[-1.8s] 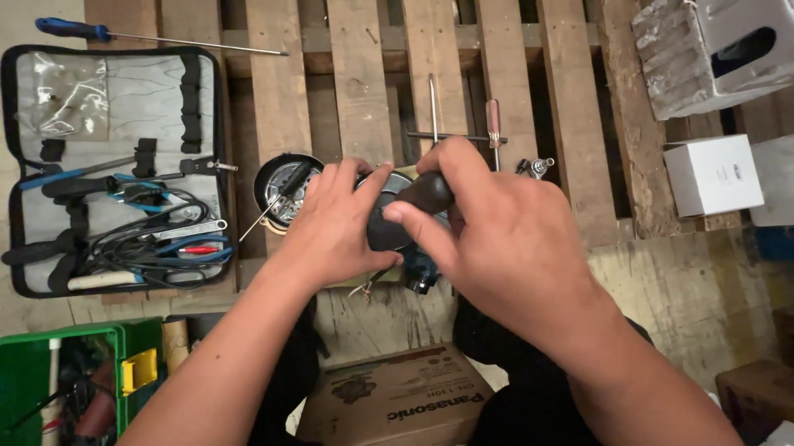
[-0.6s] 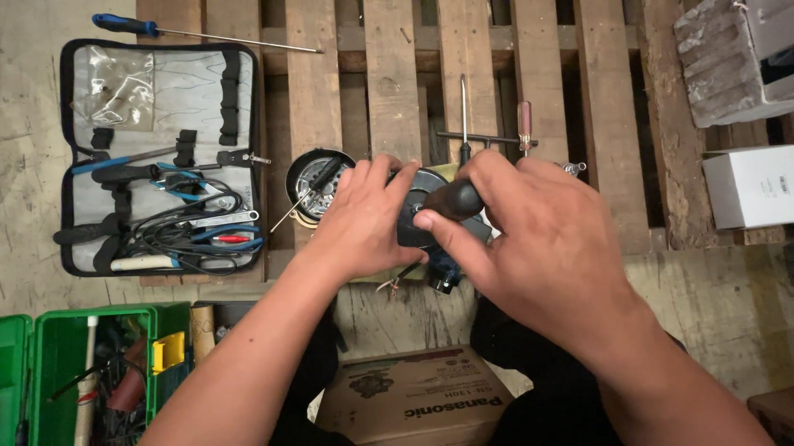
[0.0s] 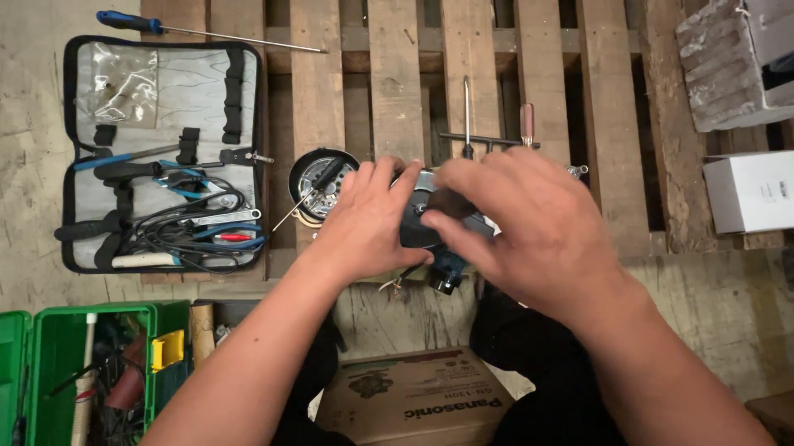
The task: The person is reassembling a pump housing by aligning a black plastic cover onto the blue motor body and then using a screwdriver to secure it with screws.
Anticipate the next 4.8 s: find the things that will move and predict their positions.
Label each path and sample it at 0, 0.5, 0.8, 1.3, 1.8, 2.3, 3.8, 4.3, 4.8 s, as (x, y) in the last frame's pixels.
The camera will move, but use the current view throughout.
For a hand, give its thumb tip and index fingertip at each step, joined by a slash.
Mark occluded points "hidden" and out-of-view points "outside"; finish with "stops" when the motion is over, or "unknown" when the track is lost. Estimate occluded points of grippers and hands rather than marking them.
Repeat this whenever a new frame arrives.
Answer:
large black-handled screwdriver: (449, 203) (461, 208) (660, 175) (659, 200) (624, 214) (625, 207) stops
small thin black screwdriver: (311, 191) (311, 191) (311, 191) (311, 191) (311, 191) (311, 191) (484, 140) (491, 176) (483, 135)
black perforated fan cover: (323, 183) (323, 183) (323, 183) (323, 183) (323, 183) (323, 183) (323, 183) (331, 172) (370, 147)
blue pump motor body: (431, 227) (429, 225) (437, 224) (439, 226) (435, 222) (448, 258) stops
left hand: (430, 261)/(420, 164) (432, 261)/(417, 164) (432, 262)/(417, 160) (418, 265)/(432, 169) (405, 262)/(417, 160) (293, 229)/(286, 204) (356, 149)/(334, 110) (324, 213)/(328, 210) (314, 154)/(323, 129)
right hand: (426, 217)/(444, 189) (425, 220)/(472, 190) (599, 143)/(630, 134) (668, 212)/(673, 205) (613, 236)/(641, 228) (634, 239)/(673, 233) (471, 163)/(470, 146) (478, 196)/(493, 193) (490, 139)/(488, 129)

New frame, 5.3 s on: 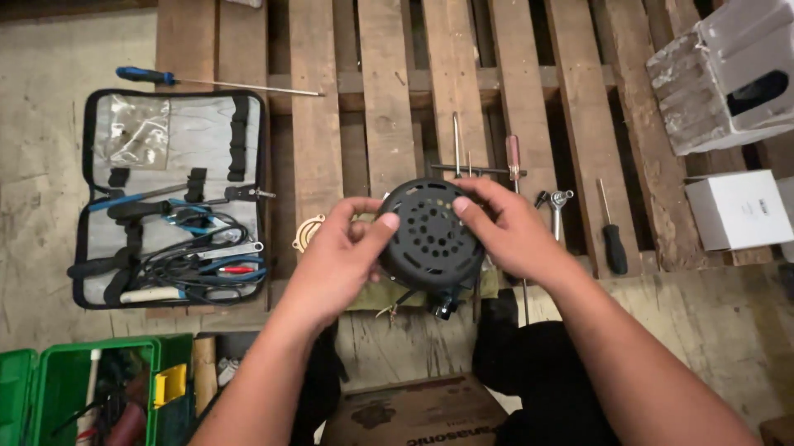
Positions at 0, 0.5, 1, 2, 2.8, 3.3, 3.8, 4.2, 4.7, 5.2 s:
black perforated fan cover: (431, 234) (424, 233) (413, 232) (411, 238) (413, 239) (411, 238) (419, 237) (422, 235) (418, 235) (412, 238)
left hand: (393, 220)/(384, 209) (398, 238)/(377, 239) (382, 227)/(365, 216) (383, 232)/(375, 212) (391, 229)/(375, 216) (388, 230)/(374, 214) (437, 288)/(414, 188) (433, 285)/(413, 189) (442, 258)/(406, 187) (391, 210)/(383, 205)
right hand: (455, 208)/(448, 186) (442, 200)/(435, 179) (436, 204)/(436, 185) (435, 220)/(442, 196) (438, 222)/(439, 199) (438, 221)/(440, 194) (440, 224)/(438, 194) (446, 226)/(438, 191) (444, 235)/(437, 198) (418, 198)/(413, 191)

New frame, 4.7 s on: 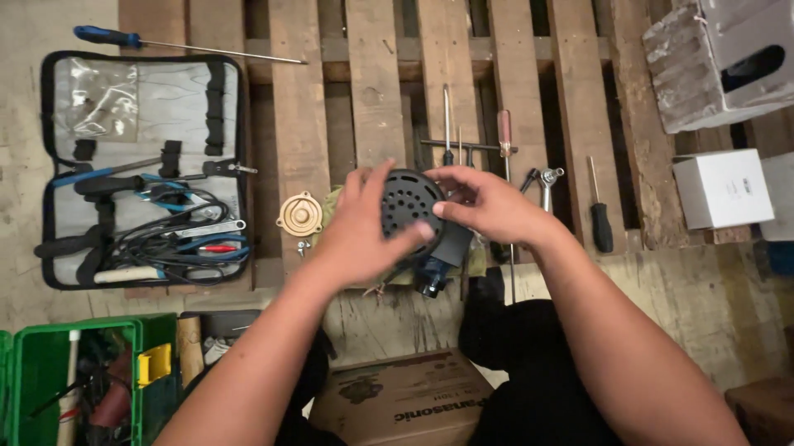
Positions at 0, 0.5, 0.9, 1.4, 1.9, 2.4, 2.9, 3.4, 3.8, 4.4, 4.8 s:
black perforated fan cover: (407, 213) (402, 217) (402, 218) (403, 260) (406, 249) (408, 238) stops
blue pump motor body: (439, 254) (426, 264) (426, 264) (398, 222) (401, 217) (424, 276) (427, 277) (426, 279) (428, 279) stops
left hand: (431, 237)/(394, 164) (379, 188)/(371, 182) (386, 195)/(369, 191) (397, 252)/(374, 224) (398, 243)/(375, 214) (397, 210)/(398, 185) (398, 197)/(402, 191) (400, 205)/(399, 195) (401, 198)/(396, 196) (398, 202)/(399, 192) (397, 205)/(397, 194)
right hand: (433, 214)/(427, 175) (407, 175)/(402, 168) (413, 174)/(404, 170) (422, 228)/(411, 210) (423, 223)/(415, 200) (410, 199)/(401, 185) (413, 192)/(405, 182) (414, 197)/(405, 186) stops

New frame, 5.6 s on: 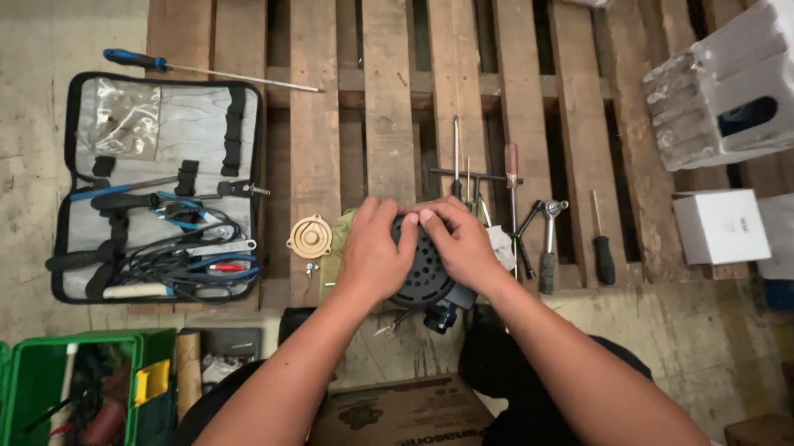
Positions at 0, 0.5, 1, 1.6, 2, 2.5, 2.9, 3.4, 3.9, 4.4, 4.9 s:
right hand: (424, 213)/(412, 212) (423, 219)/(412, 218) (422, 212)/(416, 216) (421, 213)/(407, 213) (421, 216)/(406, 212) (419, 214)/(408, 209) (419, 222)/(412, 214) (410, 228)/(404, 219) (415, 214)/(409, 208) stops

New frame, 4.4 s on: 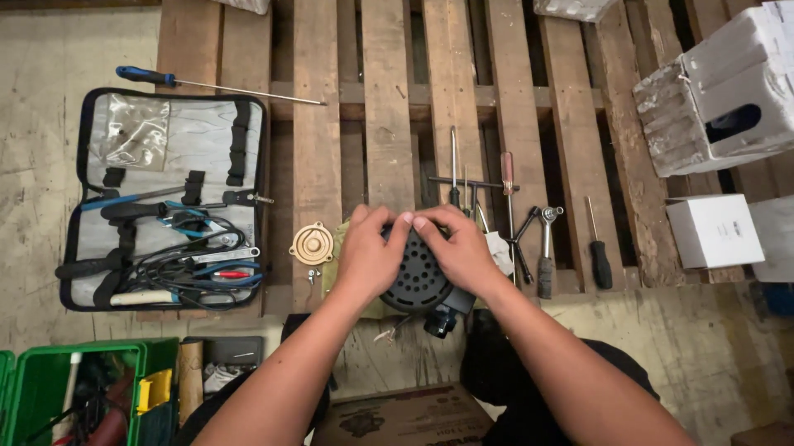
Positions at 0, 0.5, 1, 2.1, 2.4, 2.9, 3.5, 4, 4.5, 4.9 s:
black perforated fan cover: (416, 268) (415, 263) (415, 268) (415, 270) (415, 265) (415, 264) (408, 292) (402, 306) (408, 284) (414, 263)
blue pump motor body: (440, 307) (441, 304) (439, 307) (441, 305) (441, 303) (440, 302) (412, 285) (396, 261) (421, 313) (438, 302)
left hand: (407, 216)/(400, 232) (405, 210)/(399, 224) (405, 220)/(401, 225) (406, 224)/(390, 231) (407, 228)/(385, 228) (401, 224)/(391, 229) (413, 282)/(389, 250) (403, 306)/(385, 267) (399, 255)/(391, 242) (409, 225)/(401, 222)
right hand: (416, 220)/(409, 216) (417, 216)/(411, 211) (417, 223)/(410, 218) (418, 227)/(421, 224) (421, 221)/(417, 217) (423, 218)/(421, 221) (411, 267)/(420, 250) (410, 288)/(415, 268) (417, 247)/(416, 240) (421, 219)/(411, 213)

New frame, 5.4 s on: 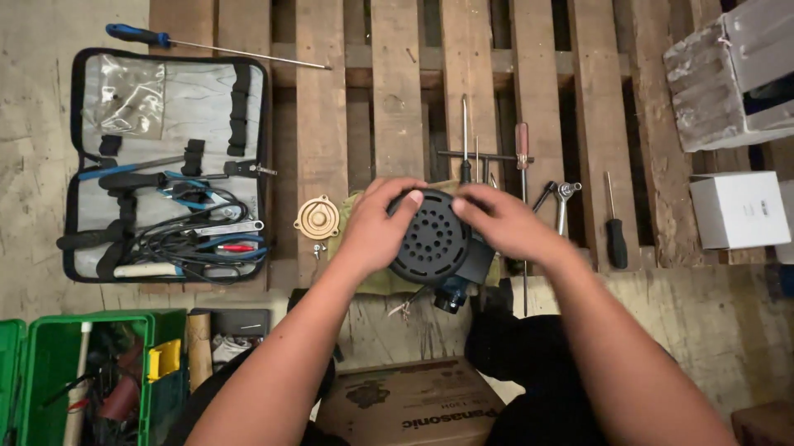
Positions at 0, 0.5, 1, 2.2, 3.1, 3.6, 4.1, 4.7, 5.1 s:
black perforated fan cover: (427, 237) (412, 206) (380, 206) (366, 207) (359, 208) (352, 213) (355, 213) (367, 209) (373, 210)
blue pump motor body: (454, 275) (441, 238) (431, 229) (439, 218) (427, 222) (409, 229) (416, 230) (437, 221) (442, 222)
left hand: (417, 194)/(427, 185) (395, 164)/(404, 158) (354, 165)/(367, 161) (356, 171)/(354, 160) (349, 167)/(356, 157) (345, 176)/(350, 172) (344, 172)/(353, 165) (356, 175)/(358, 166) (361, 175)/(363, 164)
right hand: (452, 205)/(447, 196) (457, 268)/(458, 214) (442, 256)/(440, 197) (578, 166)/(575, 158) (570, 208)/(566, 205) (624, 200)/(605, 197) (521, 194)/(516, 194) (502, 152)/(497, 185) (516, 137)/(501, 172)

